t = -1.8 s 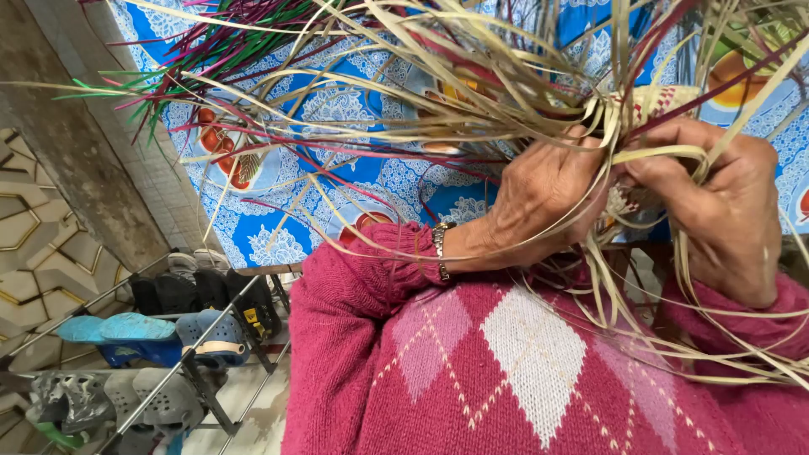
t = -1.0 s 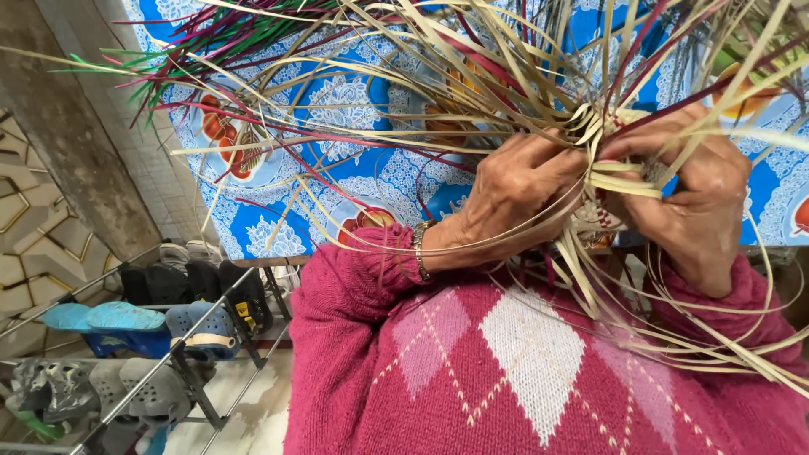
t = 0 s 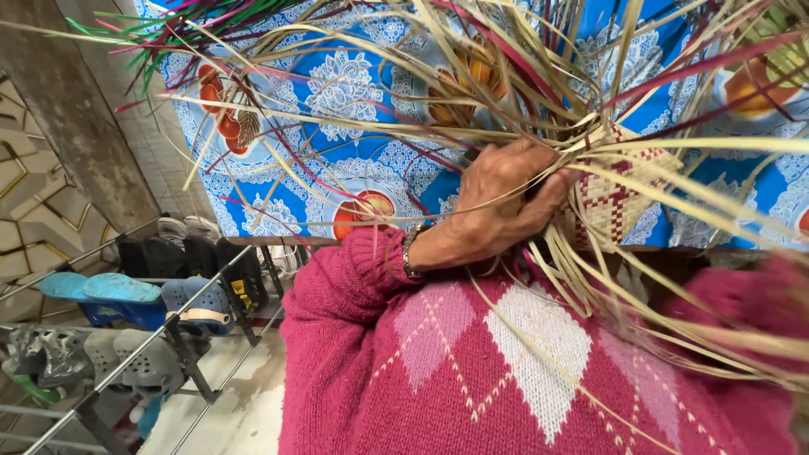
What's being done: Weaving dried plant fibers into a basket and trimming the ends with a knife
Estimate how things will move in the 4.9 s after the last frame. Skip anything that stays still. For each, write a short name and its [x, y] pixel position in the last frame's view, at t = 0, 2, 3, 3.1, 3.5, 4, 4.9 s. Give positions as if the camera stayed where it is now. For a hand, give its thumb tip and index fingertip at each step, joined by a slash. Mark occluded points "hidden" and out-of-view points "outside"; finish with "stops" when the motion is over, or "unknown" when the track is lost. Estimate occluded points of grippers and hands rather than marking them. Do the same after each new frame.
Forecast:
partly woven cream and magenta fiber basket: [613, 183] [623, 172] [596, 173] [593, 170] [604, 163] [609, 170] [606, 183]
left hand: [569, 172]/[561, 174] [603, 150]/[623, 142] [551, 171]/[558, 171] [543, 174]/[557, 173] [550, 166]/[548, 154] [564, 176]/[574, 176] [572, 184]/[581, 176]

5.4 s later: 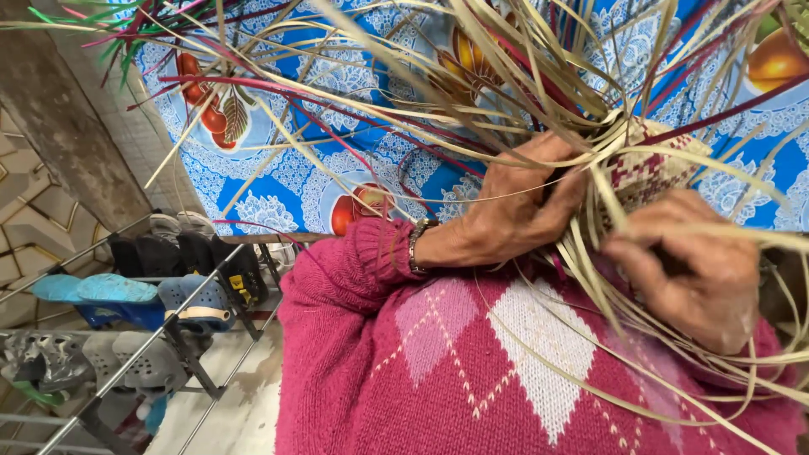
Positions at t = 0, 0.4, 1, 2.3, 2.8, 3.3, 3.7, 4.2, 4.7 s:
left hand: [587, 171]/[594, 164] [607, 196]/[616, 177] [601, 183]/[607, 170] [603, 173]/[611, 153] [595, 168]/[596, 161] [599, 158]/[608, 135] [605, 160]/[603, 128] [598, 156]/[598, 127] [588, 161]/[597, 148]
right hand: [603, 246]/[608, 242] [620, 211]/[627, 208] [630, 173]/[644, 153] [648, 165]/[665, 153] [707, 275]/[686, 271] [778, 221]/[698, 159] [732, 208]/[734, 159] [622, 153]/[618, 142] [597, 177]/[613, 150]

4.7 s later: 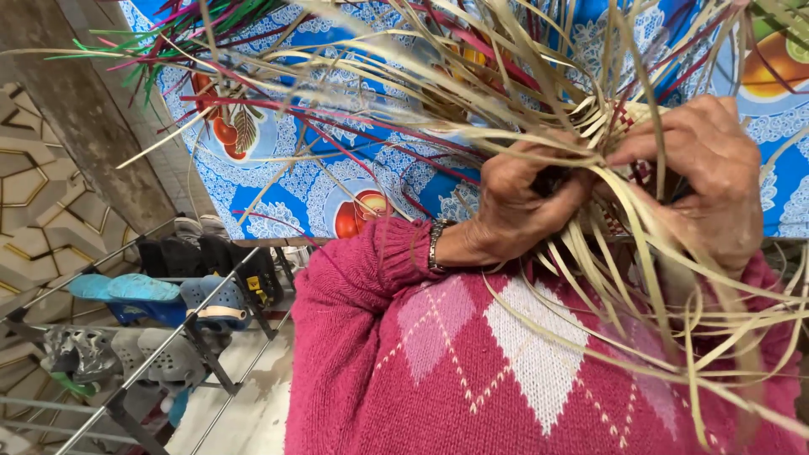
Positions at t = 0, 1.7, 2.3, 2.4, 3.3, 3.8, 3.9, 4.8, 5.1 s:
partly woven cream and magenta fiber basket: [626, 164] [641, 184] [630, 166] [626, 167] [617, 165] [610, 174] [603, 171] [634, 170] [643, 172]
left hand: [587, 167]/[595, 154] [599, 162]/[578, 185] [557, 163]/[570, 170] [552, 163]/[570, 170] [426, 171]/[442, 135] [556, 167]/[569, 150] [554, 172]/[568, 153] [576, 176]/[589, 170] [587, 183]/[601, 177]
right hand: [597, 183]/[613, 156] outside/[711, 162] [774, 94]/[745, 84] [777, 132]/[725, 128] [663, 117]/[639, 124] [619, 168]/[613, 166] [599, 164]/[593, 158] [612, 259]/[604, 241] [621, 224]/[617, 198]

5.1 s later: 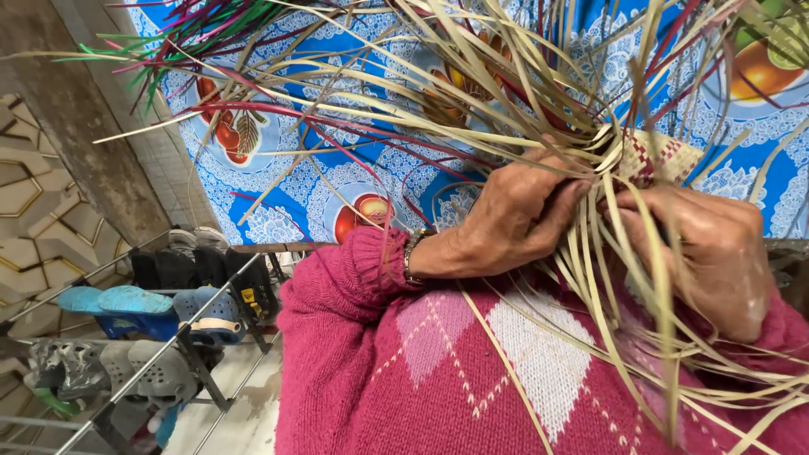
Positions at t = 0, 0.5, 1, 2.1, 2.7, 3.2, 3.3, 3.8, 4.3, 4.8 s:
left hand: [582, 187]/[596, 182] [601, 208]/[596, 200] [587, 185]/[615, 167] [600, 201]/[610, 180] [583, 170]/[599, 150] [588, 160]/[604, 158] [588, 166]/[600, 163] [605, 183]/[607, 165] [601, 170]/[610, 164] [600, 173]/[604, 157]
right hand: [616, 228]/[611, 204] [643, 210]/[629, 213] [618, 195]/[620, 181] [628, 213]/[625, 212] [621, 172]/[619, 151] [639, 200]/[637, 187] [635, 194]/[638, 176] [655, 176]/[651, 165] [623, 168]/[631, 157] [676, 251]/[654, 247]

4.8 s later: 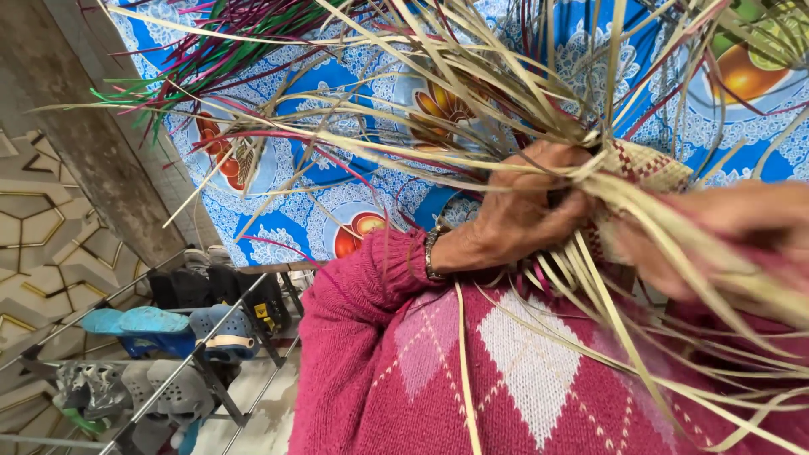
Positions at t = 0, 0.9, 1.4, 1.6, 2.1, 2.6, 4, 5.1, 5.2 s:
partly woven cream and magenta fiber basket: [626, 190] [617, 184] [636, 187] [633, 184] [620, 177] [615, 188] [595, 192] stops
left hand: [587, 181]/[590, 165] [584, 169]/[580, 153] [604, 157]/[568, 182] [579, 186]/[552, 192] [312, 158]/[296, 132] [563, 179]/[558, 165] [544, 204]/[559, 187] [577, 201]/[569, 179] [576, 203]/[576, 179]
right hand: [658, 262]/[640, 257] [598, 235]/[620, 206] [668, 349]/[635, 310] [600, 326]/[586, 270] [582, 283]/[567, 227] [617, 221]/[621, 198] [575, 205]/[565, 191] [594, 196]/[587, 176] [591, 193]/[600, 174]

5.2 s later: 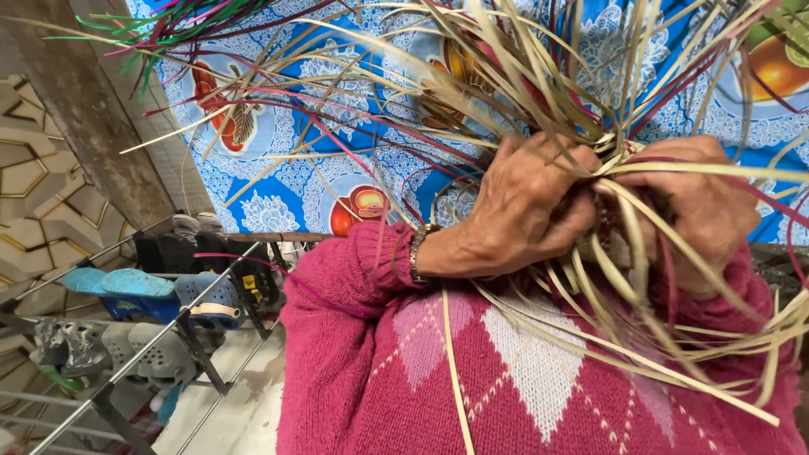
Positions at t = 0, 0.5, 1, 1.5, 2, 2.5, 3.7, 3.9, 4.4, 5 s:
partly woven cream and magenta fiber basket: [613, 192] [616, 189] [620, 189] [630, 198] [643, 209] [632, 203] [642, 202] [650, 211] [650, 195] [648, 195]
left hand: [588, 199]/[591, 174] [582, 175]/[595, 168] [599, 193]/[606, 177] [604, 179]/[616, 175] [619, 194]/[613, 186] [619, 182]/[621, 182] [623, 170]/[620, 164] [634, 165]/[625, 185] [556, 195]/[583, 178] [604, 184]/[591, 171]
right hand: [606, 189]/[617, 170] [612, 215]/[603, 194] [621, 168]/[642, 154] [627, 218]/[627, 197] [629, 173]/[653, 151] [635, 208]/[637, 200] [608, 247]/[631, 221] [798, 388]/[721, 342] [614, 306]/[623, 224] [606, 289]/[594, 254]

